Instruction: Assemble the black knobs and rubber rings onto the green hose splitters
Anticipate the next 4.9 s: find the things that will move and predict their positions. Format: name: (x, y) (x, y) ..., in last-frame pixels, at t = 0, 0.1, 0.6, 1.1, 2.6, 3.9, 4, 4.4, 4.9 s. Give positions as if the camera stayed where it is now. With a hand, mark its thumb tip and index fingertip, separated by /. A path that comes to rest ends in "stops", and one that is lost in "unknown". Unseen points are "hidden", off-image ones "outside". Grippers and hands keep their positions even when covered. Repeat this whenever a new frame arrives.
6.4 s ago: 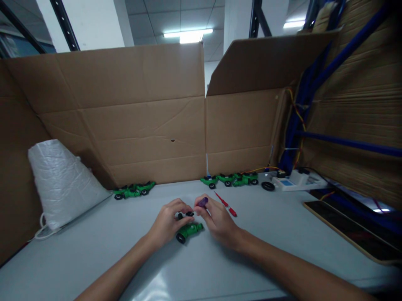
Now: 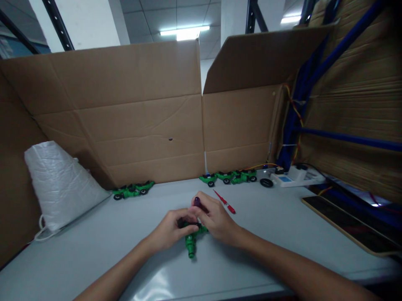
purple screwdriver: (197, 204) (196, 208) (192, 207) (191, 207) (189, 203) (193, 202) (195, 203) (190, 207) (192, 206)
left hand: (200, 232)/(198, 229) (200, 231)/(199, 230) (201, 229)/(196, 237) (202, 230)/(198, 236) (201, 228)/(198, 231) (199, 229)/(199, 233) (199, 229)/(198, 232) (199, 229)/(200, 235) (200, 230)/(201, 236)
right hand: (191, 208)/(195, 214) (189, 209)/(194, 216) (190, 208)/(190, 213) (192, 205)/(189, 212) (189, 206)/(189, 211) (191, 204)/(191, 207) (190, 206)/(194, 208) (191, 206)/(186, 209) (191, 210)/(191, 212)

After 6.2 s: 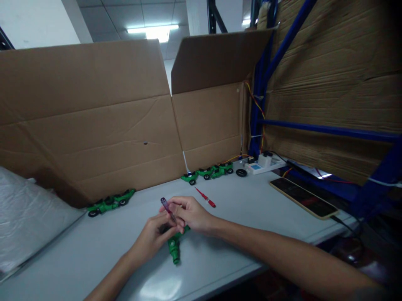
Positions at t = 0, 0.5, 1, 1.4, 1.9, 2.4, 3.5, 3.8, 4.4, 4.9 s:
green hose splitter: (174, 243) (168, 249) (167, 249) (167, 246) stops
purple screwdriver: (168, 208) (169, 201) (179, 193) (174, 209) (175, 208) (173, 214) (177, 204) (175, 208) (179, 209) (181, 209)
black knob: hidden hidden (176, 228) (166, 220) (167, 219) (167, 218) (170, 216) (170, 217) (171, 222) (172, 223)
left hand: (180, 228)/(180, 234) (181, 232)/(180, 234) (180, 234)/(179, 231) (172, 220)/(174, 215) (170, 221)/(169, 218) (172, 221)/(168, 223) (173, 223)/(169, 220) (174, 224)/(169, 224) stops
right hand: (168, 207)/(163, 216) (168, 210)/(168, 210) (178, 199)/(180, 205) (173, 216)/(175, 216) (170, 214)/(176, 218) (171, 219)/(174, 222) (173, 209)/(173, 214) stops

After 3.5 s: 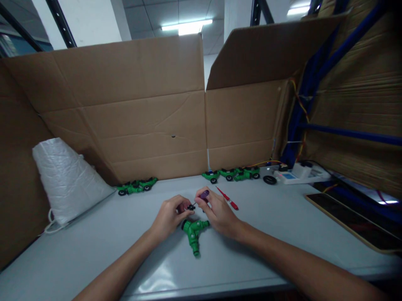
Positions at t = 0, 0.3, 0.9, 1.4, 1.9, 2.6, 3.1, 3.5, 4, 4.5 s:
purple screwdriver: (202, 196) (200, 200) (204, 202) (207, 201) (206, 197) (199, 205) (200, 206) (200, 203) (200, 201) (203, 196)
left hand: (194, 214)/(190, 211) (195, 215)/(191, 214) (195, 217)/(190, 216) (196, 217)/(191, 217) (196, 217)/(193, 215) (191, 203)/(194, 205) (191, 205)/(189, 205) (197, 210)/(194, 206) (196, 211)/(193, 204) (191, 205)/(190, 202)
right hand: (198, 200)/(197, 205) (196, 204)/(195, 209) (197, 204)/(196, 207) (199, 203)/(198, 207) (199, 200)/(198, 204) (191, 211)/(195, 208) (193, 207)/(196, 213) (197, 209)/(200, 214) (196, 206)/(200, 212) (204, 203)/(203, 203)

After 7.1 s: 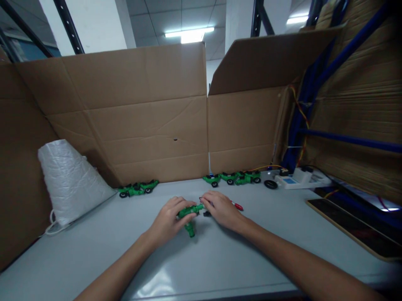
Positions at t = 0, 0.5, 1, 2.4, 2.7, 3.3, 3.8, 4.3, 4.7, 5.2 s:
green hose splitter: (188, 216) (179, 203) (182, 206) (183, 206) (184, 207) (179, 201) (175, 204) (180, 201) (179, 206) (178, 205)
red screwdriver: (237, 205) (237, 205) (237, 205) (237, 205) (237, 205) (225, 197) (196, 203) (200, 199) (199, 201) (198, 206)
left hand: (195, 215)/(197, 206) (184, 196)/(179, 197) (188, 200)/(181, 200) (186, 197)/(175, 199) (191, 206)/(186, 197) (184, 195)/(183, 196) (178, 190)/(181, 203) (183, 193)/(184, 198) (184, 195)/(185, 205) (190, 204)/(182, 210)
right hand: (202, 199)/(203, 208) (198, 202)/(196, 205) (197, 204)/(200, 208) (189, 225)/(194, 221) (197, 209)/(197, 214) (220, 193)/(218, 194) (195, 207)/(195, 211) (199, 203)/(200, 206) (199, 205)/(199, 210) (198, 209)/(197, 211)

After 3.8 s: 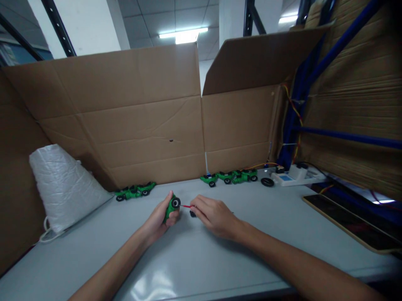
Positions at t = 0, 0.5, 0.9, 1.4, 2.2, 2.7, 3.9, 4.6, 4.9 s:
green hose splitter: (172, 207) (177, 204) (177, 208) (175, 208) (179, 211) (177, 206) (178, 208) (180, 208) (179, 211)
red screwdriver: (190, 207) (195, 202) (193, 204) (193, 210) (195, 215) (194, 214) (194, 205) (194, 204) (192, 210)
left hand: (175, 192)/(179, 206) (180, 196)/(182, 201) (181, 198)/(182, 208) (187, 206)/(179, 213) (194, 211)/(190, 214) (190, 205)/(185, 207) (181, 197)/(182, 208) (185, 202)/(184, 213) (186, 204)/(183, 216)
right hand: (192, 210)/(193, 213) (196, 205)/(198, 208) (197, 207)/(197, 212) (196, 211)/(195, 214) (195, 217)/(202, 216) (197, 210)/(203, 213) (196, 207)/(195, 211) (204, 210)/(195, 204) (194, 212)/(198, 213)

